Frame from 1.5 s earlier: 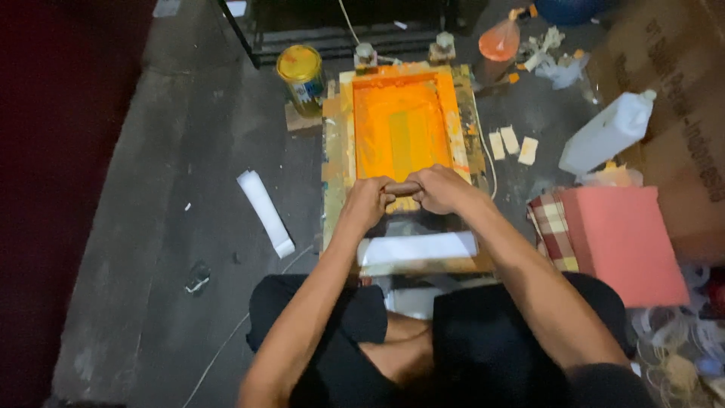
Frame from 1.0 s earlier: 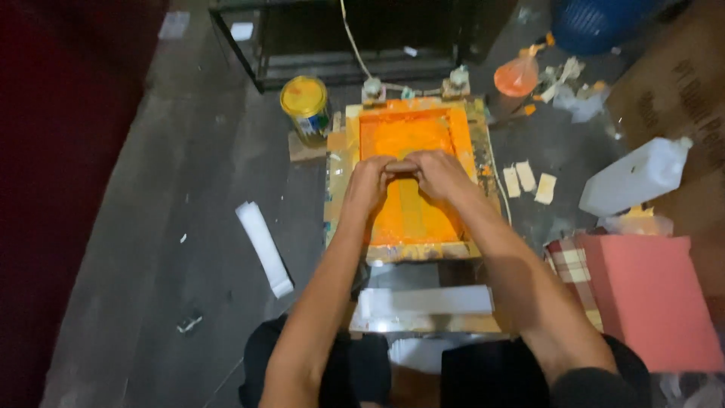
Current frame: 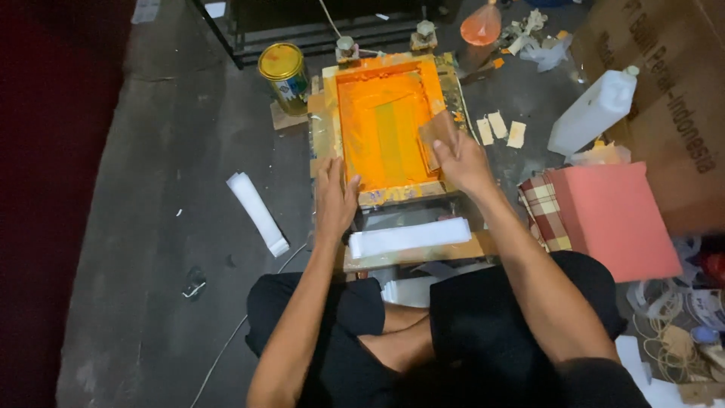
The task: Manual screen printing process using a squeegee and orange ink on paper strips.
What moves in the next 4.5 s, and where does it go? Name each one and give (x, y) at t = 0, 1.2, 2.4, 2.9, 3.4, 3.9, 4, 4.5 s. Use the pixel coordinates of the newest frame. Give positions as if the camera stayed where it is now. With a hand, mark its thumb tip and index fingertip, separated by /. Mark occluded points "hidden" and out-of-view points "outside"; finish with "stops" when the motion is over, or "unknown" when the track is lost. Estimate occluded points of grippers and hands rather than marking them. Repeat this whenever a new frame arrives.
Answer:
wooden squeegee: (438, 138) (446, 153) stops
wooden printing screen with orange ink: (387, 129) (388, 126) (392, 82) (391, 94) (392, 129) (392, 132) (390, 134) (395, 126)
translucent white paper strip: hidden hidden (394, 154) (397, 172) (400, 234) (411, 210) (394, 190) (223, 174)
left hand: (358, 173)/(342, 157) (363, 194)/(320, 158) (348, 109)/(295, 78) (351, 129)/(302, 97) (364, 200)/(338, 171) (361, 202)/(339, 176) (335, 189)/(327, 176) (209, 198)/(230, 199)
right hand: (434, 145)/(448, 153) (463, 169)/(483, 142) (405, 196)/(404, 182) (415, 210)/(415, 207) (451, 238)/(447, 243) (447, 207)/(446, 211) (428, 191)/(425, 194) (237, 185)/(234, 186)

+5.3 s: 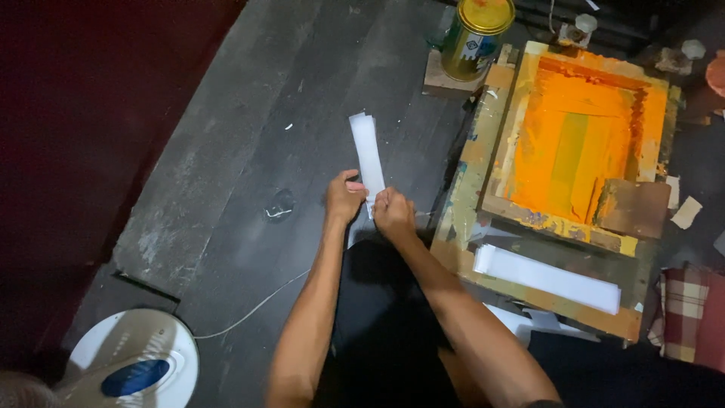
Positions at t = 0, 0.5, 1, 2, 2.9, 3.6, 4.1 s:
stack of white paper strips: (368, 162) (366, 163) (367, 165) (364, 167) (364, 147) (359, 155) (359, 155)
stack of white paper strips: (547, 279) (547, 279) (547, 279) (547, 279) (547, 279) (547, 279) (524, 297)
left hand: (365, 193)/(355, 174) (368, 196)/(354, 186) (378, 195)/(359, 176) (363, 188)/(356, 199) (365, 198)/(359, 176) (471, 263)/(476, 240) (486, 288)/(484, 277)
right hand: (380, 200)/(380, 203) (391, 194)/(397, 191) (388, 191)/(383, 186) (380, 194)/(381, 193) (381, 194)/(380, 179) (522, 265)/(519, 236) (550, 318)/(554, 302)

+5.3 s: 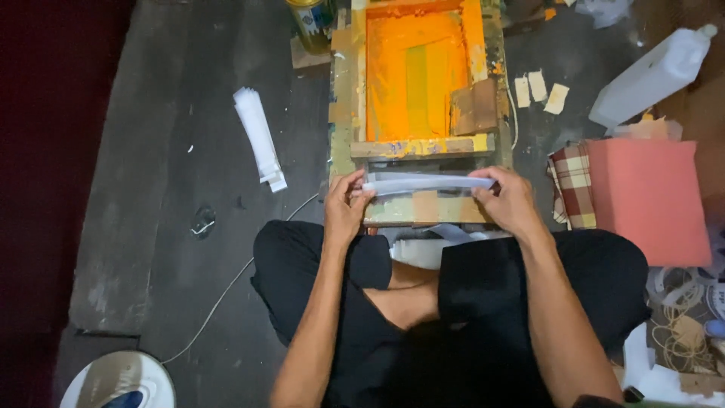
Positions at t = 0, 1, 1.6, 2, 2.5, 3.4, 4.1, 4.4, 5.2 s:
stack of white paper strips: (426, 185) (428, 189) (428, 195) (431, 199) (434, 199) (432, 202) (437, 199) (436, 198) (430, 196)
translucent white paper strip: hidden (397, 169) (420, 165) (438, 172) (489, 161) (471, 173) (500, 180) (489, 185) (457, 138)
left hand: (376, 193)/(364, 171) (338, 166)/(347, 164) (370, 155)/(377, 137) (374, 162)/(381, 140) (397, 214)/(399, 172) (395, 214)/(390, 179) (400, 219)/(406, 186) (401, 211)/(406, 183) (423, 204)/(431, 197)
right hand: (473, 194)/(471, 176) (474, 205)/(468, 189) (471, 190)/(480, 171) (485, 166)/(490, 154) (517, 153)/(525, 154) (502, 157)/(510, 160) (526, 146)/(528, 145) (514, 149)/(515, 146) (465, 134)/(468, 124)

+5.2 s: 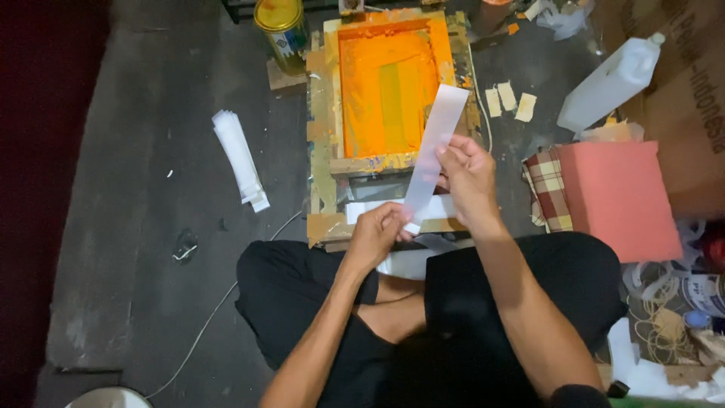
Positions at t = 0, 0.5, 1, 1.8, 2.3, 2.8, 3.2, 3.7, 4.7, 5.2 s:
wooden printing screen with orange ink: (391, 93) (391, 93) (391, 93) (391, 93) (391, 93) (391, 93) (391, 93) (391, 93) (404, 60) (404, 45)
translucent white paper strip: (434, 153) (424, 146) (421, 154) (418, 155) (418, 185) (437, 161) (476, 150) (474, 151) (451, 198) (404, 151)
left hand: (406, 218)/(413, 211) (402, 221)/(404, 218) (397, 207)/(401, 225) (415, 199)/(400, 187) (414, 202)/(413, 201) (412, 203)/(422, 211) (417, 211)/(423, 221) (426, 210)/(428, 207) (387, 113)/(366, 102) (385, 92)/(361, 77)
right hand: (441, 149)/(444, 139) (428, 151)/(431, 143) (420, 169)/(422, 160) (439, 139)/(410, 133) (448, 121)/(432, 113) (457, 126)/(452, 111) (487, 125)/(475, 111) (486, 125)/(471, 112) (446, 184)/(443, 168) (431, 173)/(421, 148)

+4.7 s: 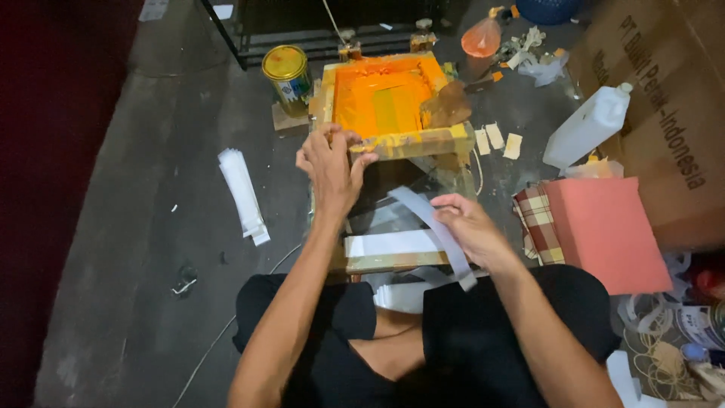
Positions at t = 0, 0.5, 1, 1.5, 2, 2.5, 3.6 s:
wooden printing screen with orange ink: (391, 107) (390, 94) (394, 91) stops
translucent white paper strip: (438, 230) (394, 186) (391, 173) (395, 163) (391, 159) stops
left hand: (377, 152)/(358, 142) (374, 133)/(353, 120) (376, 126)/(356, 110) (372, 120)/(356, 106) (374, 117)/(355, 102) (373, 115)/(354, 101) (372, 114)/(353, 94)
right hand: (433, 216)/(430, 201) (419, 207)/(409, 184) (394, 221)/(397, 198) (392, 220)/(396, 198) stops

